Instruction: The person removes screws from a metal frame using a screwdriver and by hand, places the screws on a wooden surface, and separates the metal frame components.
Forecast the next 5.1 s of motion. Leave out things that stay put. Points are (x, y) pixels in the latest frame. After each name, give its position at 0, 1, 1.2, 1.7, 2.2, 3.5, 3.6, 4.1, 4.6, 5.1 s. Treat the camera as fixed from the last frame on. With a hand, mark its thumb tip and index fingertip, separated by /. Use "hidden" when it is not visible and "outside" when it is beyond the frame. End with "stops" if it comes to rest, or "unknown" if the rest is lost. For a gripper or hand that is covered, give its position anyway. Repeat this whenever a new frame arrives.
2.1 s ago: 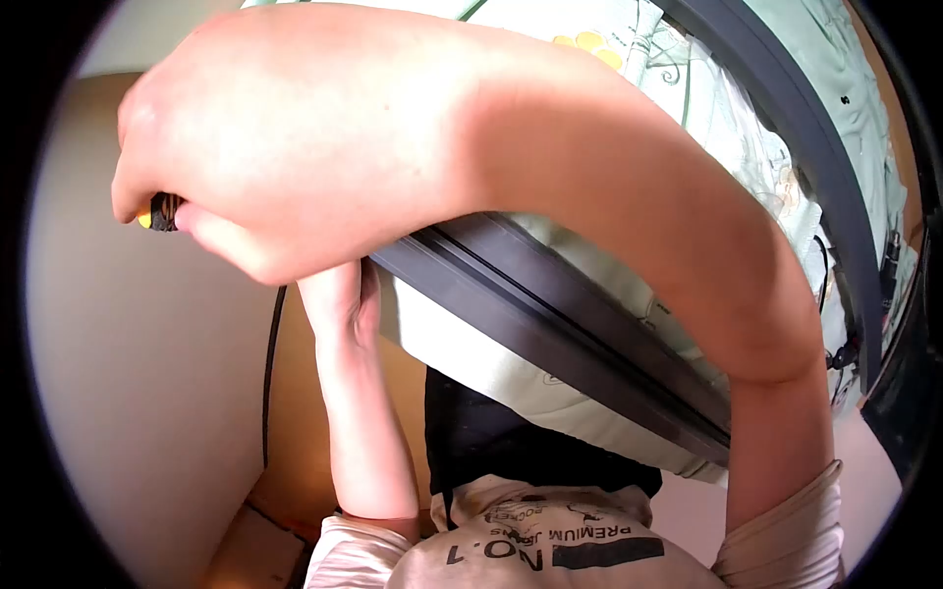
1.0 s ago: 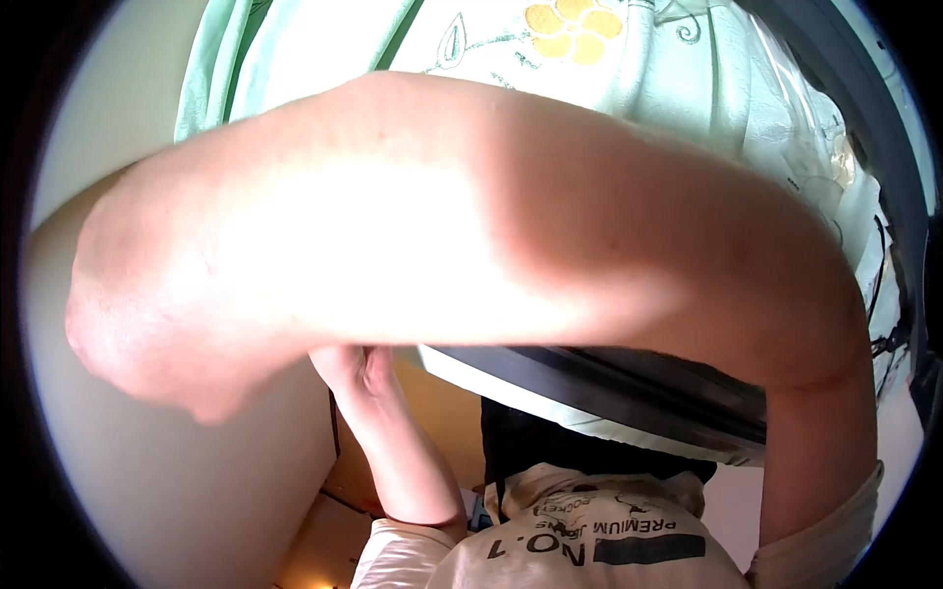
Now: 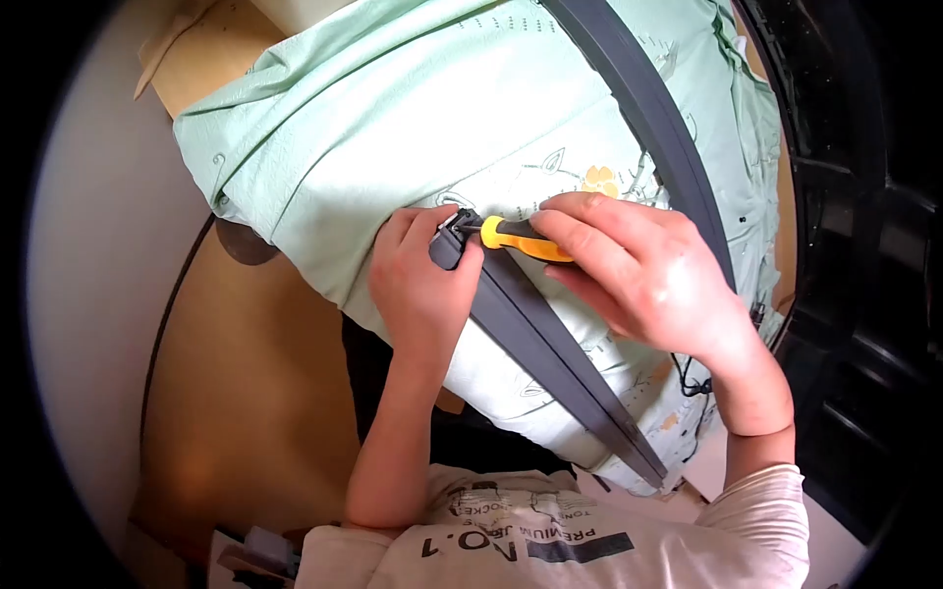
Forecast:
yellow and black screwdriver: (519, 237) (472, 235) (478, 238) (454, 236) (464, 221) (437, 225) (454, 234) (434, 224) (467, 236) (442, 231)
left hand: (462, 244)/(449, 216) (490, 332)/(484, 284) (490, 331)/(486, 284) (492, 331)/(493, 288) (429, 247)/(426, 246) (441, 248)/(445, 237) (441, 250)/(447, 238) (439, 248)/(453, 222) stops
right hand: (569, 269)/(553, 223) (524, 265)/(504, 215) (517, 279)/(538, 238) (485, 264)/(479, 237) (463, 240)/(498, 222) (444, 269)/(434, 205) (467, 280)/(450, 221) (420, 264)/(438, 198) (455, 263)/(477, 226) (453, 284)/(438, 213)

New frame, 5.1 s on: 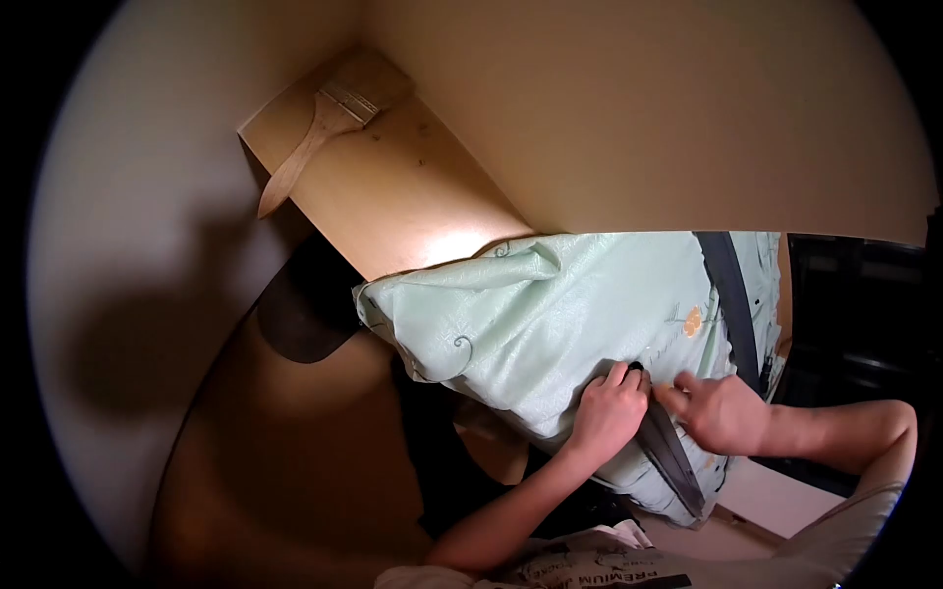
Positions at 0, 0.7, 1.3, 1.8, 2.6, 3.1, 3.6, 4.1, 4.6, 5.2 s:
yellow and black screwdriver: (666, 393) (675, 310) (673, 285) (668, 275) (669, 275) (669, 274) (732, 454) (739, 455) (730, 451) (720, 445)
small metal screw: hidden hidden hidden (488, 305) (546, 382) (572, 417) (708, 474) (730, 468) (716, 467) (690, 456)
left hand: (634, 395)/(640, 375) (398, 242)/(392, 210) (364, 133)/(366, 120) (499, 323)/(457, 275) (424, 270)/(413, 256) (571, 428)/(539, 357) (705, 479)/(704, 445) (724, 472)/(736, 447) (708, 467)/(725, 450) (708, 465)/(723, 427)
right hand: (677, 422)/(665, 384) (671, 317)/(676, 302) (664, 294)/(667, 268) (664, 285)/(669, 270) (663, 284)/(672, 272) (667, 288)/(676, 274) (729, 457)/(741, 437) (737, 460)/(749, 441) (727, 458)/(738, 440) (720, 455)/(724, 438)

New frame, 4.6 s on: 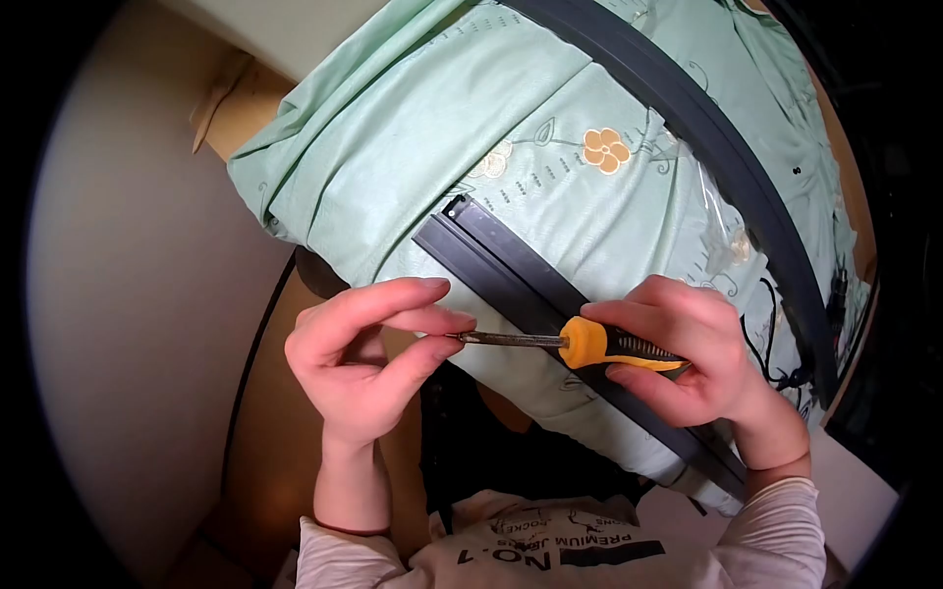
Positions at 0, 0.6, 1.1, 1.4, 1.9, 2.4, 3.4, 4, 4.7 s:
yellow and black screwdriver: (595, 343) (569, 323) (567, 232) (534, 213) (523, 211) (516, 210) (494, 199) (470, 192) (460, 194)
small metal screw: (457, 336) (442, 309) (481, 203) (467, 197) (459, 200) (457, 198) (452, 194) (443, 191) hidden
left hand: (451, 333)/(437, 280) (474, 337)/(441, 227) (473, 228)/(444, 193) (466, 215)/(445, 188) (462, 217)/(449, 195) (462, 218)/(448, 195) (455, 216)/(448, 194) (450, 217)/(446, 194) (450, 210)/(444, 197)
right hand: (614, 369)/(597, 309) (586, 354)/(564, 300) (585, 259)/(573, 216) (559, 234)/(542, 196) (548, 232)/(528, 191) (545, 232)/(520, 190) (543, 219)/(496, 181) (519, 196)/(476, 175) (512, 199)/(470, 176)

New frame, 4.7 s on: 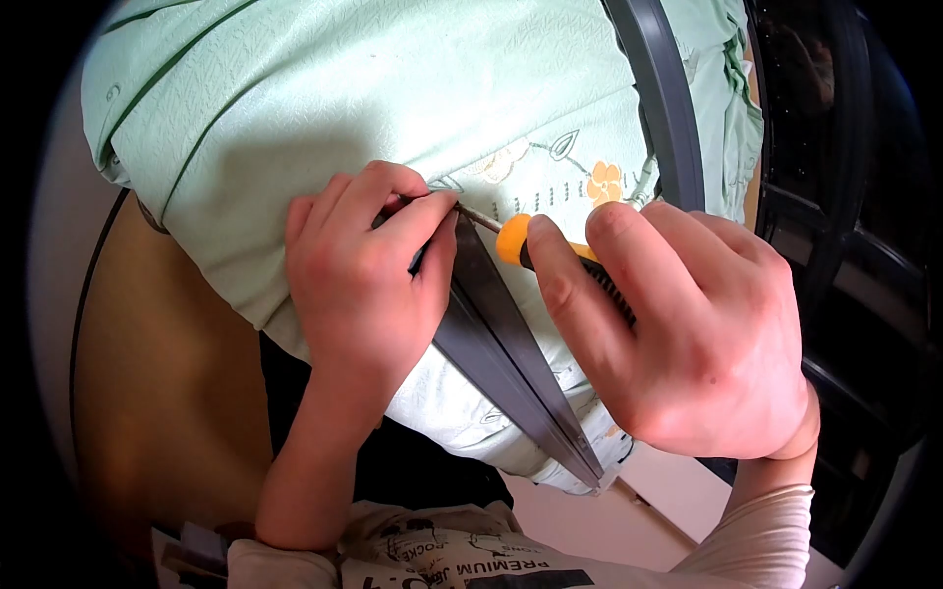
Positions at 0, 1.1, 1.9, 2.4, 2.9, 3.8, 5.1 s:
yellow and black screwdriver: (522, 243) (515, 234) (623, 214) (622, 310) (610, 327) (599, 320) (631, 393)
left hand: (435, 223)/(443, 205) (433, 226)/(440, 202) (451, 189)/(447, 171) (478, 186)/(480, 180) (505, 203)/(516, 185) (541, 185)/(547, 172) (529, 382)/(540, 356)
right hand: (610, 292)/(574, 240) (607, 273)/(576, 235) (662, 253)/(643, 204) (623, 335)/(639, 303) (608, 347)/(628, 318) (597, 345)/(619, 313) (628, 401)/(660, 388)

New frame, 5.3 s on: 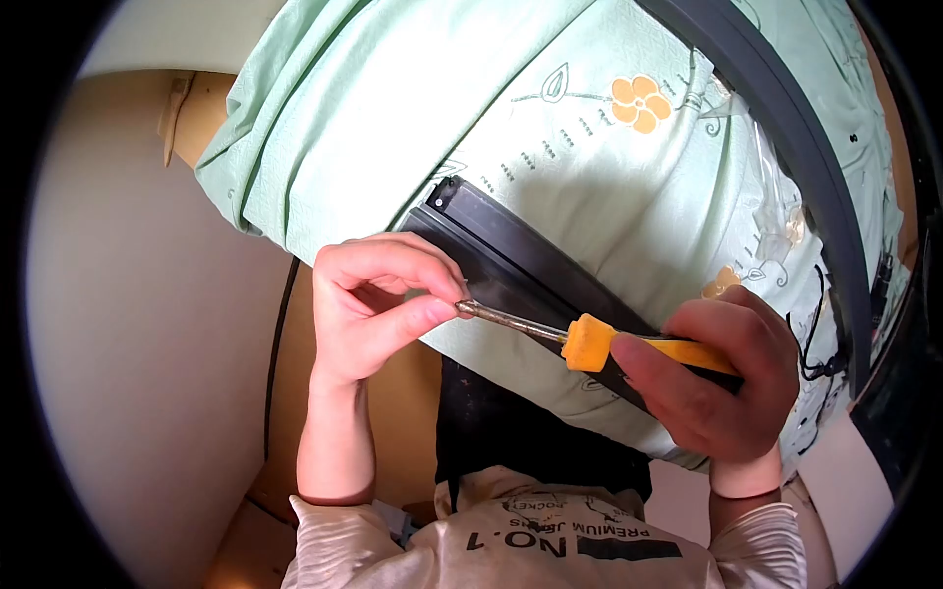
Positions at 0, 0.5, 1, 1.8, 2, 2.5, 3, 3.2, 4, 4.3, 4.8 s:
yellow and black screwdriver: (604, 346) (618, 366) (589, 331) (454, 196) (449, 195) (459, 192) (436, 194) (484, 183) (542, 152) (547, 151) (531, 161)
small metal screw: (460, 305) (467, 321) (422, 303) (411, 184) (415, 184) (425, 184) (406, 186) (434, 187) (433, 161) (435, 168) (439, 182)
left hand: (451, 311)/(450, 292) (459, 334)/(455, 311) (444, 332)/(432, 258) (516, 284)/(505, 243) (520, 287)/(509, 244) (522, 287)/(511, 246) (443, 261)/(431, 229) (403, 182)/(405, 161) (422, 173)/(423, 167) (420, 163)/(425, 154) (436, 183)/(435, 173)
right hand: (640, 378)/(616, 358) (612, 467)/(702, 352) (685, 427)/(706, 244) (425, 303)/(482, 134) (407, 296)/(458, 142) (412, 291)/(458, 139) (395, 291)/(438, 140) (459, 269)/(493, 112) (548, 169)/(581, 76) (561, 158)/(583, 74) (541, 171)/(552, 82)

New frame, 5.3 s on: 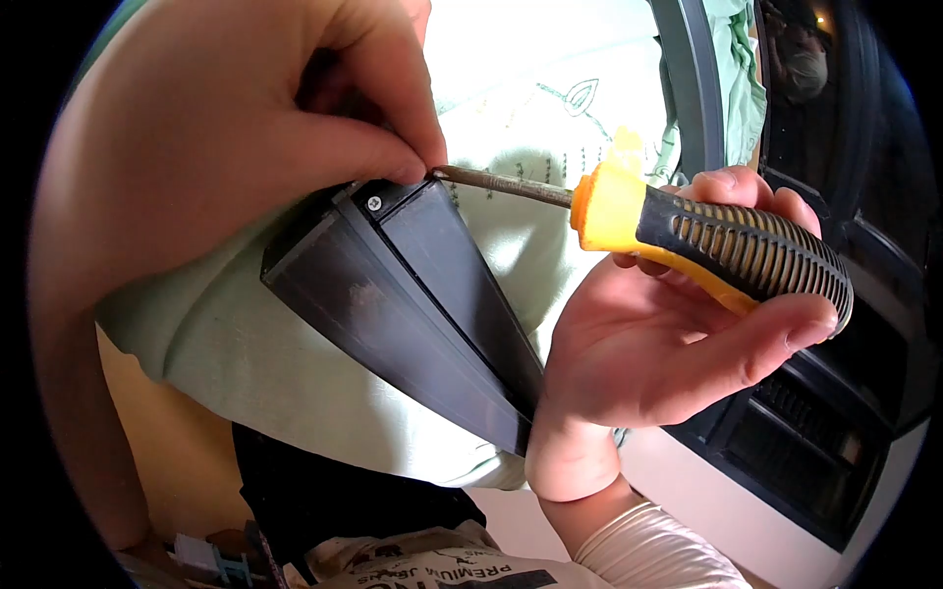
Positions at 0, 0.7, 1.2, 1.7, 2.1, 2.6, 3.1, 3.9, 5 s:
yellow and black screwdriver: (648, 218) (623, 225) (654, 235) (700, 243) (701, 245) (699, 257) (675, 247) (638, 214) (605, 256)
small metal screw: (433, 172) (415, 159) (428, 161) (441, 144) (454, 127) (442, 132) (438, 177) (404, 172) hidden
left hand: (376, 178)/(397, 155) (356, 149)/(402, 126) (363, 170)/(399, 150) (405, 151)/(438, 141) (404, 133)/(430, 130) (438, 130)/(473, 119) (351, 122)/(400, 113) (299, 163)/(383, 159) (353, 160)/(379, 140)
right hand: (819, 339)/(777, 174) (807, 496)/(829, 206) (816, 374)/(796, 189) (821, 408)/(819, 242) (813, 427)/(824, 254) (793, 476)/(846, 256) (822, 435)/(861, 218) (838, 414)/(851, 163) (677, 515)/(915, 171)

